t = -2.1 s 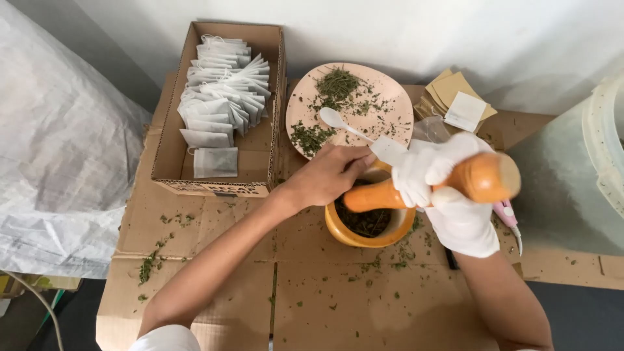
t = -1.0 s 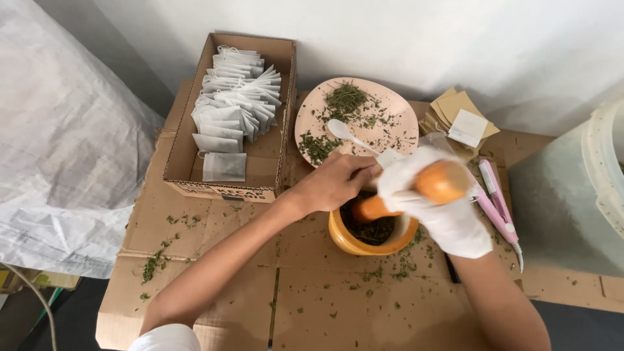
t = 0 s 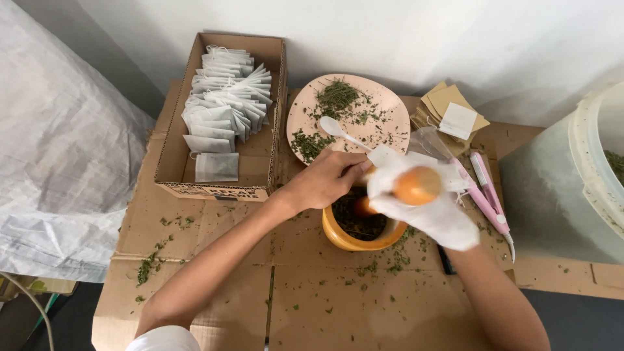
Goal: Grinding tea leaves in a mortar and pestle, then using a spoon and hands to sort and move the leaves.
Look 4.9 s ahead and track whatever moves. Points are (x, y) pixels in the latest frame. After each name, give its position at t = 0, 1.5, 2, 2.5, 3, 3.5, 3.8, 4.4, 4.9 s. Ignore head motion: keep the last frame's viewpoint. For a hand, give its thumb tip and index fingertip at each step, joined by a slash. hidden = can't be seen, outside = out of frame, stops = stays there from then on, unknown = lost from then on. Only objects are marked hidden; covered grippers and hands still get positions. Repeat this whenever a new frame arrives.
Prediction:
wooden pestle: (392, 196) (416, 208) (382, 211) (386, 206) (410, 211) (396, 203) (427, 204) (385, 195) (396, 198)
left hand: (366, 165)/(373, 182) (362, 167)/(378, 166) (364, 167)/(374, 178) (365, 165)/(369, 184) (364, 165)/(368, 185) (366, 166)/(367, 188) (369, 164)/(362, 187) (362, 165)/(375, 175) (366, 164)/(374, 178)
right hand: (390, 207)/(407, 197) (353, 230)/(366, 216) (356, 230)/(370, 221) (363, 220)/(373, 209) (368, 214)/(373, 208) (372, 207)/(377, 208) (477, 166)/(459, 186) (359, 203)/(370, 189) (401, 192)/(401, 181)

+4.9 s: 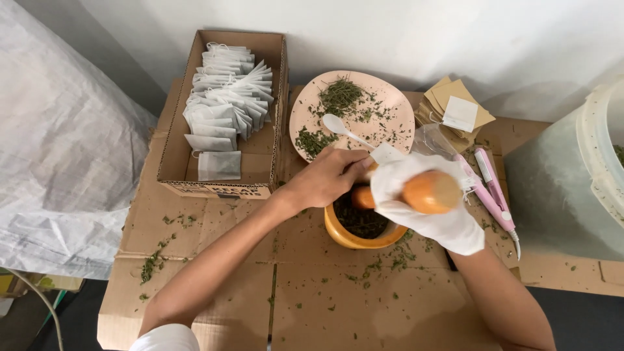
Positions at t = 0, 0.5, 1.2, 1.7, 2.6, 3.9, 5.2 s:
wooden pestle: (400, 195) (402, 206) (384, 190) (383, 191) (406, 200) (381, 187) (390, 205)
left hand: (369, 161)/(377, 175) (364, 159)/(371, 176) (369, 160)/(378, 175) (366, 164)/(379, 171) (366, 164)/(363, 182) (364, 171)/(370, 183) (369, 176)/(376, 189)
right hand: (405, 189)/(404, 178) (422, 159)/(407, 163) (372, 204)/(376, 185) (375, 208)/(379, 194) (364, 215)/(370, 201) (353, 186)/(362, 179) (359, 202)/(376, 194)

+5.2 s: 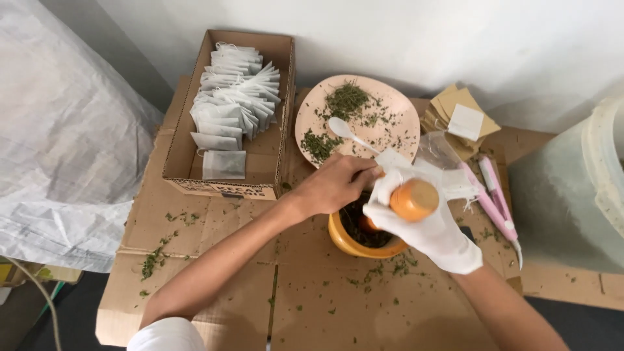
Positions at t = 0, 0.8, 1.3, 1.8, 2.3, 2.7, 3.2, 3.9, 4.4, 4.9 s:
wooden pestle: (394, 211) (391, 226) (472, 216) (476, 226) (303, 278) (291, 261) stops
wooden mortar: (371, 216) (369, 227) (373, 227) (381, 224) (381, 224) (381, 225) (360, 242) stops
bunch of empty white tea bags: (429, 175) (429, 175) (429, 175) (429, 175) (429, 175) (429, 175) (429, 175) (420, 176) (448, 169) (442, 170)
left hand: (372, 181)/(379, 194) (374, 187)/(372, 204) (381, 182)/(360, 203) (374, 165)/(393, 152) (324, 262)/(325, 245) (254, 248)/(309, 247) (287, 247)/(308, 227) (324, 205)/(344, 192) (323, 206)/(338, 195) (325, 208)/(338, 201)
right hand: (362, 206)/(379, 199) (364, 220)/(382, 219) (502, 193)/(511, 198) (590, 274)/(526, 199) outside/(313, 316) (383, 277)/(403, 196) (402, 254)/(406, 198) (412, 186)/(406, 176) (462, 169)/(460, 162) (426, 199)/(431, 177)

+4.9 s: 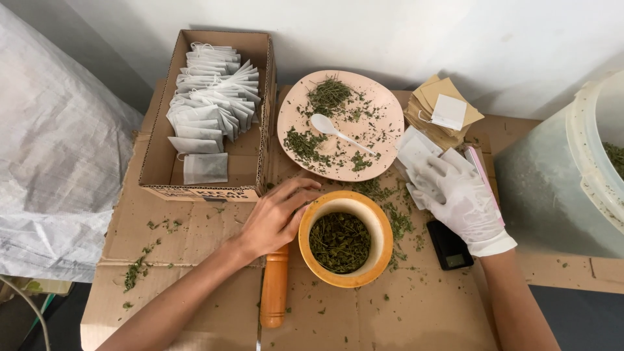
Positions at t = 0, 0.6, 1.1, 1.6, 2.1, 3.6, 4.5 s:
white plastic spoon: (338, 134) (338, 134) (338, 134) (338, 134) (343, 154) (360, 230) (347, 227)
pink plate: (340, 125) (340, 125) (339, 123) (342, 130) (341, 142) stops
left hand: (309, 206)/(323, 199) (308, 208)/(315, 203) (308, 186)/(319, 181) (319, 178)/(320, 177) (301, 190)/(333, 168) (331, 288)/(333, 184) (333, 283)/(328, 182)
right hand: (414, 193)/(418, 170) (416, 182)/(435, 167) (375, 181)/(371, 170) (374, 178)/(368, 178) (362, 174)/(370, 169) (402, 232)/(386, 231) (360, 220)/(358, 224)

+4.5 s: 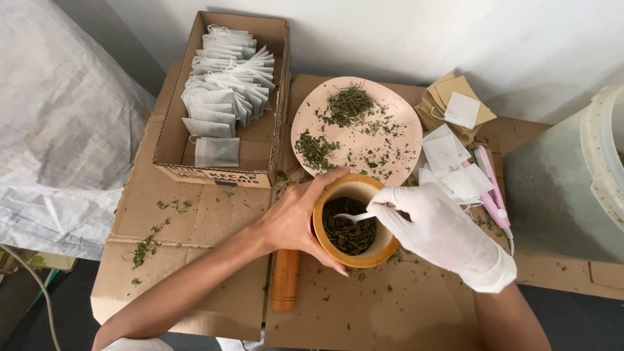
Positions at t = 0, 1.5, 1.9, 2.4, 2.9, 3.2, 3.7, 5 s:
white plastic spoon: (364, 215) (369, 207) (369, 213) (373, 194) (355, 203) (364, 193) (376, 179) (351, 198)
left hand: (343, 271)/(344, 172) (339, 269)/(345, 171) (342, 275)/(342, 236) (343, 268)/(339, 231) (345, 267)/(330, 232) (345, 272)/(347, 222) (336, 286)/(359, 193) (331, 276)/(340, 192)
right hand: (375, 210)/(371, 215) (373, 197)/(382, 207) (372, 206)/(366, 208) (382, 184)/(381, 189) (360, 186)/(361, 195) (373, 164)/(371, 179) (393, 151)/(392, 168) (360, 211)/(356, 200)

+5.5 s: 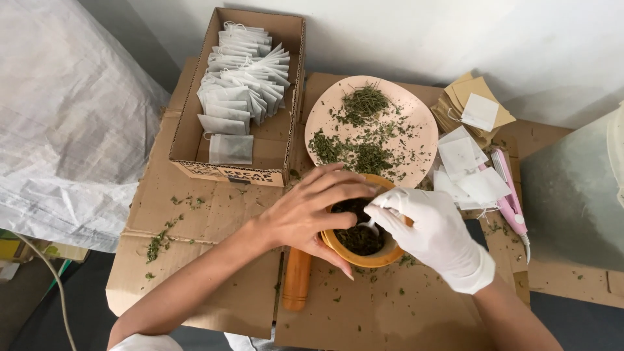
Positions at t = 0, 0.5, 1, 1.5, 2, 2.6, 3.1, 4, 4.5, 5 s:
white plastic spoon: (375, 216) (383, 201) (401, 177) (436, 146) (436, 143) (380, 200) (378, 207) (416, 167) (415, 142) (387, 192)
left hand: (352, 277)/(357, 223) (357, 274)/(349, 227) (360, 279)/(372, 192) (360, 279)/(373, 189) (358, 277)/(353, 218) (358, 278)/(360, 214) (355, 277)/(341, 231) (360, 281)/(371, 200) (363, 279)/(370, 195) (356, 276)/(365, 168)
right hand: (371, 211)/(380, 210) (391, 178)/(386, 193) (414, 152)/(405, 166) (456, 122)/(458, 136) (465, 138)/(445, 135) (387, 206)/(379, 199) (386, 192)/(380, 195) (435, 143)/(429, 149) (427, 135)/(419, 136) (395, 198)/(391, 189)

